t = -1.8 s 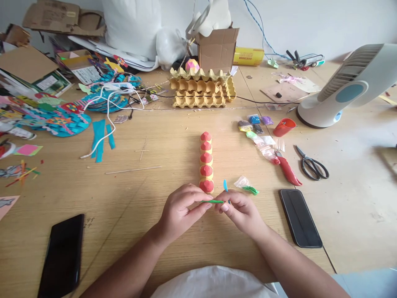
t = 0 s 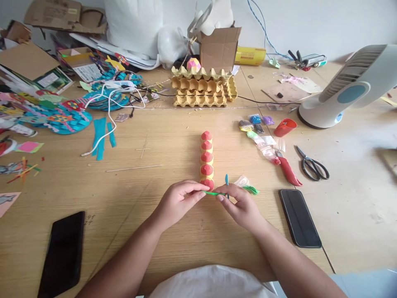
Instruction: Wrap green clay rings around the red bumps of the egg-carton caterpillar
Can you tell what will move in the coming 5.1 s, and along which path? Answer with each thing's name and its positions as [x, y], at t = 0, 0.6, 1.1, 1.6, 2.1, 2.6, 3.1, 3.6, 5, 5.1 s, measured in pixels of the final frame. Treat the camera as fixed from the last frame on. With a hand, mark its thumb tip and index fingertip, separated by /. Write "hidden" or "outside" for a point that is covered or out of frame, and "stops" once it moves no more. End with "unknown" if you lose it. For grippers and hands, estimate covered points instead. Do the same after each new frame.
left hand: [205, 193]/[210, 190] [203, 196]/[206, 194] [201, 196]/[204, 195] [208, 201]/[208, 194] [208, 196]/[209, 196] [212, 201]/[212, 197] [212, 202]/[216, 199] [212, 202]/[216, 200] [210, 200]/[211, 196] [211, 202]/[212, 194]
right hand: [217, 195]/[211, 194] [214, 197]/[211, 195] [215, 197]/[210, 196] [215, 195]/[213, 194] [222, 189]/[217, 195] [214, 200]/[214, 202] [214, 203]/[213, 204] [213, 205]/[214, 203] [217, 198]/[218, 198] [216, 198]/[217, 198]

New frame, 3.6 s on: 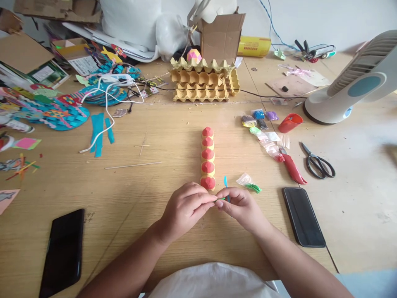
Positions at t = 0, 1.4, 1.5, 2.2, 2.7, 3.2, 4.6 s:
green clay strip: [216, 200] [214, 197] [213, 198] [218, 198] [217, 197] [208, 190] [208, 190]
blue sculpting tool: [228, 193] [232, 192] [232, 192] [231, 193] [229, 191] [227, 187] [226, 180]
left hand: [213, 200]/[218, 199] [211, 199]/[212, 195] [213, 201]/[213, 193] [211, 200]/[216, 197] [208, 196]/[215, 194] [203, 190]/[208, 185] [202, 190]/[200, 190]
right hand: [215, 204]/[215, 201] [218, 197]/[219, 197] [218, 197]/[219, 197] [217, 200]/[216, 201] [216, 198]/[215, 198] [217, 193]/[214, 190] [217, 192]/[215, 190]

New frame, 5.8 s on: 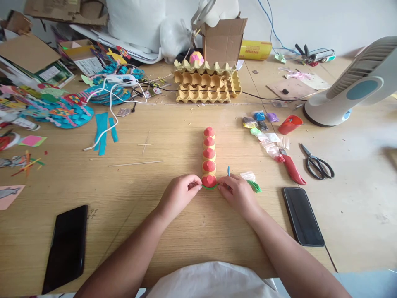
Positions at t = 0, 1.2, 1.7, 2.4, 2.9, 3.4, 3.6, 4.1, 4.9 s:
blue sculpting tool: [229, 176] [232, 175] [226, 177] [231, 179] [241, 174] [248, 181] [249, 184] [241, 183] [237, 187]
left hand: [200, 185]/[201, 186] [198, 183]/[199, 183] [198, 186]/[199, 180] [207, 187]/[205, 178] [207, 186]/[206, 184] [206, 186]/[205, 181] [206, 186]/[205, 183] [203, 181]/[207, 180] [208, 187]/[212, 183]
right hand: [221, 186]/[216, 183] [222, 184]/[221, 185] [218, 191]/[223, 191] [220, 188]/[230, 189] [236, 181]/[230, 176] [251, 177]/[236, 178] [246, 180]/[239, 184] [229, 179]/[230, 180] [225, 185]/[228, 186]

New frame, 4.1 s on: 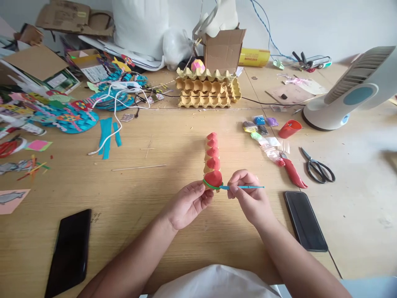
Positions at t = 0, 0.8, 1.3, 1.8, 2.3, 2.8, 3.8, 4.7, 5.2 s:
blue sculpting tool: [242, 187] [238, 190] [237, 189] [236, 191] [236, 192] [236, 192] [235, 194] stops
left hand: [205, 185]/[208, 184] [210, 191]/[213, 187] [208, 188]/[212, 184] [209, 190]/[213, 185] stops
right hand: [230, 183]/[231, 184] [226, 189]/[229, 190] [224, 187]/[227, 191] [224, 189]/[227, 193] [224, 188]/[228, 193] [224, 188]/[228, 194] stops

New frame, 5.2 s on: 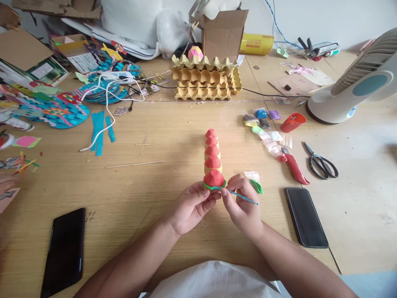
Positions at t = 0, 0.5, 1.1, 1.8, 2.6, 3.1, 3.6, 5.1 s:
blue sculpting tool: [236, 195] [236, 195] [235, 194] [235, 192] [237, 192] [236, 189] [238, 191] [239, 185]
right hand: [223, 189]/[227, 195] [223, 190]/[227, 197] [225, 189]/[230, 196] [225, 187]/[228, 194] [226, 186]/[230, 193] [225, 184]/[228, 190] [226, 185]/[229, 191] [228, 181]/[229, 185]

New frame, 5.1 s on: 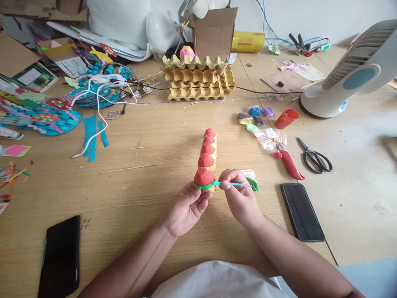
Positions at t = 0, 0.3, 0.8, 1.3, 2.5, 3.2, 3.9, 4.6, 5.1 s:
blue sculpting tool: [234, 184] [232, 183] [232, 181] [231, 181] [230, 180] [233, 192] [231, 193] [232, 195] [234, 196]
egg-carton caterpillar with red bumps: [208, 156] [209, 156] [208, 156] [209, 157] [209, 157] [200, 156] [201, 157] [201, 156] [205, 160]
left hand: [203, 190]/[201, 184] [203, 191]/[202, 185] [203, 191]/[202, 184] [202, 192]/[201, 185] [203, 192]/[203, 185] [205, 188]/[205, 183] [207, 190]/[209, 187] [206, 189]/[209, 186] [208, 192]/[211, 190]
right hand: [223, 181]/[224, 184] [221, 180]/[224, 184] [222, 178]/[224, 183] [222, 178]/[224, 183] [224, 175]/[225, 183] [220, 187]/[224, 192] [217, 190]/[220, 193] [219, 191]/[223, 196] [219, 193]/[222, 197]

